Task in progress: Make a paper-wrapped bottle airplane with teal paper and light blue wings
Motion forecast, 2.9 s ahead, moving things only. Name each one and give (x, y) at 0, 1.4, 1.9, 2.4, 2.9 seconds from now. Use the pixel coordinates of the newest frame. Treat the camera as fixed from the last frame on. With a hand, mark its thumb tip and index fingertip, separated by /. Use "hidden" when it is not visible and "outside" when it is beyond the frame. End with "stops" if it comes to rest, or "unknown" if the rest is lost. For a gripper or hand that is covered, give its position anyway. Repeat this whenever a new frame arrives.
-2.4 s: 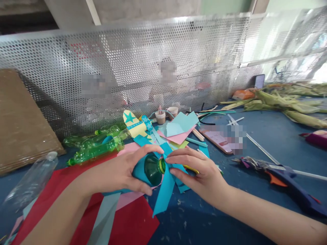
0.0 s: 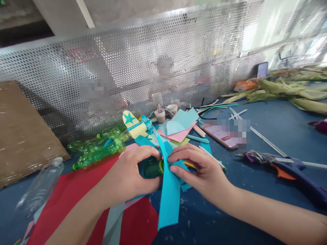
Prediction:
teal paper-wrapped green bottle with light blue wings: (149, 168) (142, 160) (144, 163) (144, 170) (142, 175)
teal paper strip: (170, 182) (157, 167) (162, 172) (161, 168) (159, 170)
left hand: (161, 178)/(160, 167) (156, 169)/(139, 146) (155, 169)/(148, 159) (158, 172)/(151, 165) (157, 172)/(151, 172)
right hand: (172, 168)/(169, 165) (154, 161)/(155, 154) (157, 164)/(158, 161) (164, 165)/(162, 166) (167, 167)/(162, 168)

